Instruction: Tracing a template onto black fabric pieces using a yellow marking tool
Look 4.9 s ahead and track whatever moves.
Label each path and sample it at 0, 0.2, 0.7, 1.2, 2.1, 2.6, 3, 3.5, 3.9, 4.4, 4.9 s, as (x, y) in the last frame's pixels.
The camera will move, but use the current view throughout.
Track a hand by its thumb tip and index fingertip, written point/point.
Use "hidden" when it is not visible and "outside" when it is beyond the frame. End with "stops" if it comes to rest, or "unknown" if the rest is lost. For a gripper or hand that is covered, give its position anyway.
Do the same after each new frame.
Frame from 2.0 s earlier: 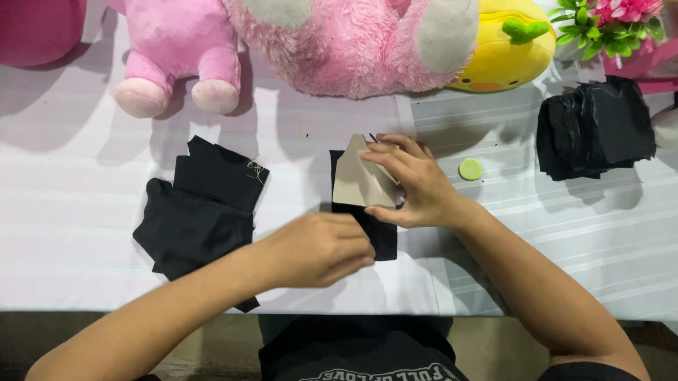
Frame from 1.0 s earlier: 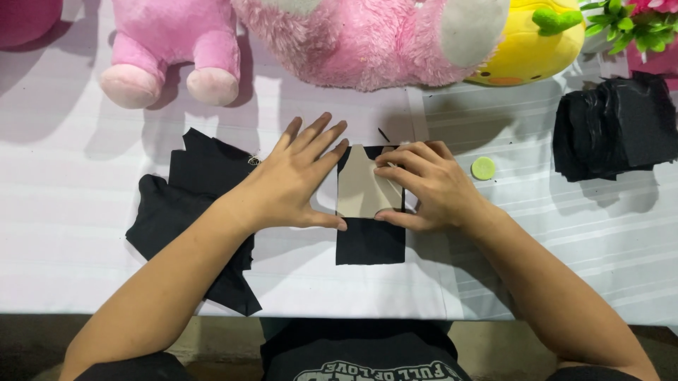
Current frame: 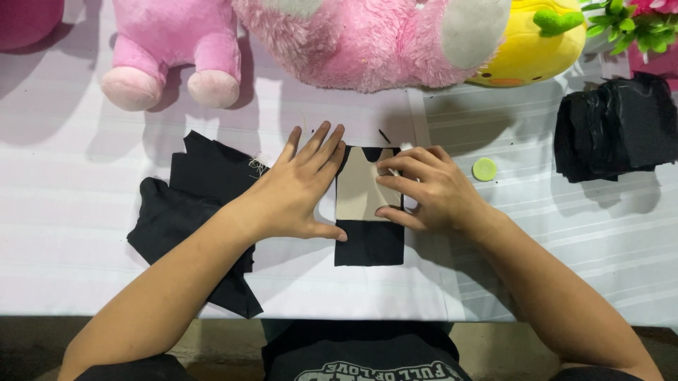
round yellow marking chalk: (484, 169) (484, 169) (484, 169) (484, 169) (484, 169) (484, 169) (484, 169) (484, 169) (484, 169) (484, 173) (434, 149)
left hand: (350, 242)/(344, 150) (350, 243)/(343, 149) (348, 243)/(342, 150) (347, 245)/(342, 149) (346, 242)/(342, 149) (359, 207)/(367, 194) (360, 207)/(366, 196) (356, 206)/(380, 192) (376, 212)/(385, 189) stops
right hand: (375, 210)/(380, 183) (375, 213)/(379, 184) (370, 219)/(373, 180) (369, 220)/(371, 181) (370, 220)/(373, 181) (373, 220)/(376, 148) (400, 162)/(401, 150) (471, 118)/(468, 109) (487, 159)/(493, 136) (480, 177)/(478, 161) (419, 154)/(427, 134)

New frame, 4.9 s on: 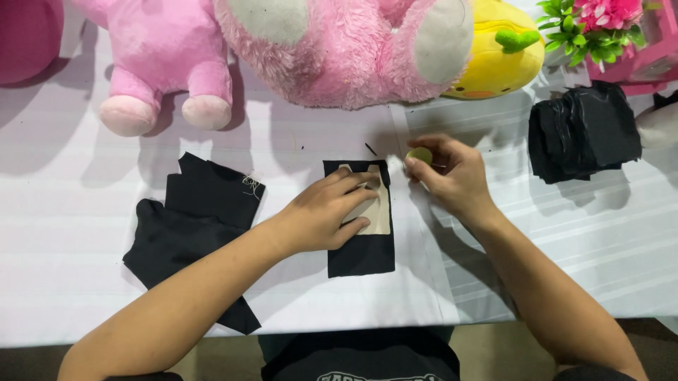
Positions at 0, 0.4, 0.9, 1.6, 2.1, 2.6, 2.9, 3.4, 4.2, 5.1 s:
round yellow marking chalk: (420, 158) (408, 163) (401, 169) (393, 165) (388, 166) (406, 190) (409, 190) (413, 190) hidden hidden
right hand: (407, 163)/(413, 144) (397, 170)/(401, 149) (400, 174)/(395, 156) (390, 175)/(394, 155) (389, 176)/(389, 158) (413, 186)/(398, 176) (413, 184)/(389, 170) (419, 181)/(393, 167) (417, 184)/(388, 172) (411, 252)/(372, 253)

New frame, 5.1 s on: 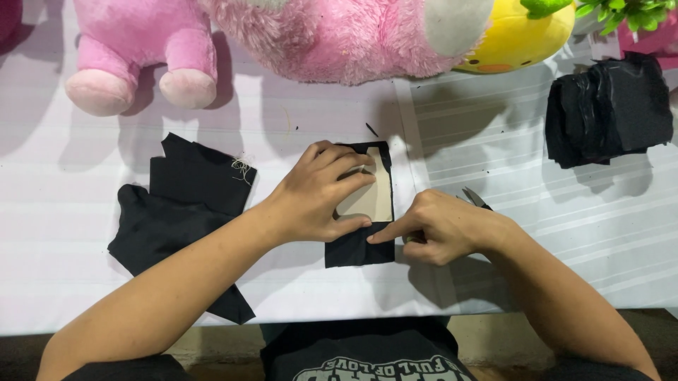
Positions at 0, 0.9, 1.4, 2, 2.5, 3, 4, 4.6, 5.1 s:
round yellow marking chalk: hidden hidden (399, 148) (411, 149) (388, 141) (386, 148) (383, 154) (387, 160) (392, 136)
left hand: (369, 222)/(373, 182) (327, 149)/(349, 144) (365, 201)/(373, 183) (366, 204)/(368, 189) stops
right hand: (410, 243)/(368, 243) (413, 234)/(372, 234) (403, 151)/(410, 130) (413, 147)/(416, 132) (390, 139)/(395, 128) (384, 148)/(390, 138) (385, 150)/(387, 141) (391, 157)/(387, 151) (393, 140)/(393, 123)

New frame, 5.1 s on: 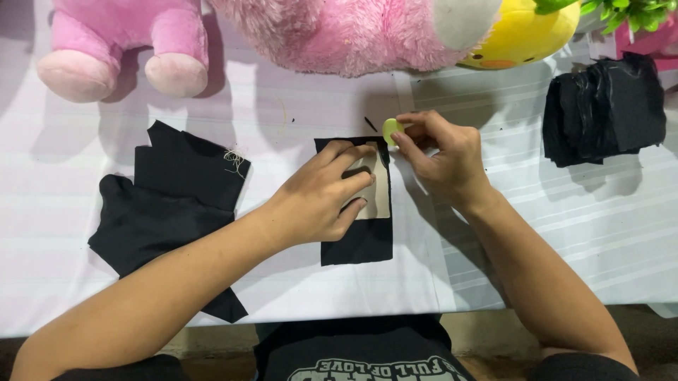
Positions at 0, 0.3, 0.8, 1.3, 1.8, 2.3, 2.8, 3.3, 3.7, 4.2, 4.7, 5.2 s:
round yellow marking chalk: (393, 131) (385, 134) (398, 139) (382, 134) (376, 133) (373, 134) (372, 134) (375, 134) (375, 132) (373, 133) (368, 136) (381, 136)
right hand: (394, 135)/(395, 118) (388, 137)/(392, 127) (404, 142)/(407, 138) (388, 129)/(387, 121) (381, 134)/(378, 127) (383, 136)/(375, 127) (383, 135)/(374, 127) (383, 135)/(375, 128) (383, 135)/(376, 127) (381, 135)/(372, 126) (379, 138)/(371, 132) (389, 136)/(383, 127)

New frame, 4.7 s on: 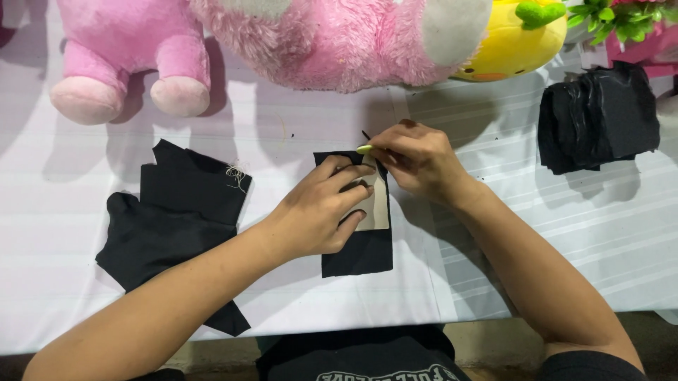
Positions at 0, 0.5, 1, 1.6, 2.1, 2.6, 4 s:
round yellow marking chalk: (364, 149) (378, 149) (377, 150) (375, 149) (376, 142) stops
right hand: (375, 151)/(367, 146) (385, 149)/(379, 141) (381, 148)/(376, 141) (381, 147)/(375, 142) (384, 143)/(379, 137) stops

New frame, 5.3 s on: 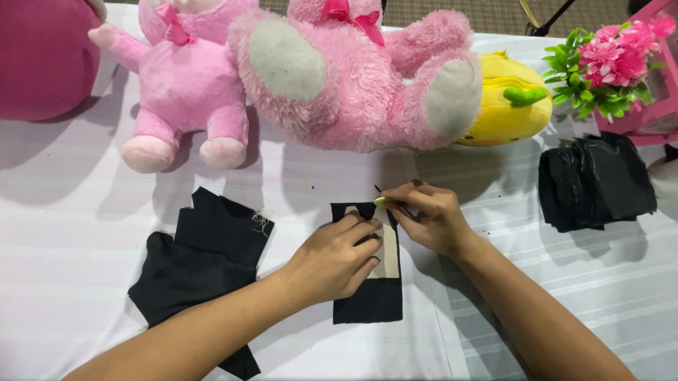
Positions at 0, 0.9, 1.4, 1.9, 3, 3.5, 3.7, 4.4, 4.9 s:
right hand: (387, 204)/(381, 197) (392, 201)/(385, 194) (392, 199)/(387, 190) (382, 203)/(375, 197) (389, 202)/(381, 196) (387, 201)/(380, 195) (388, 202)/(381, 195) (396, 192)/(392, 180) (384, 203)/(377, 197)

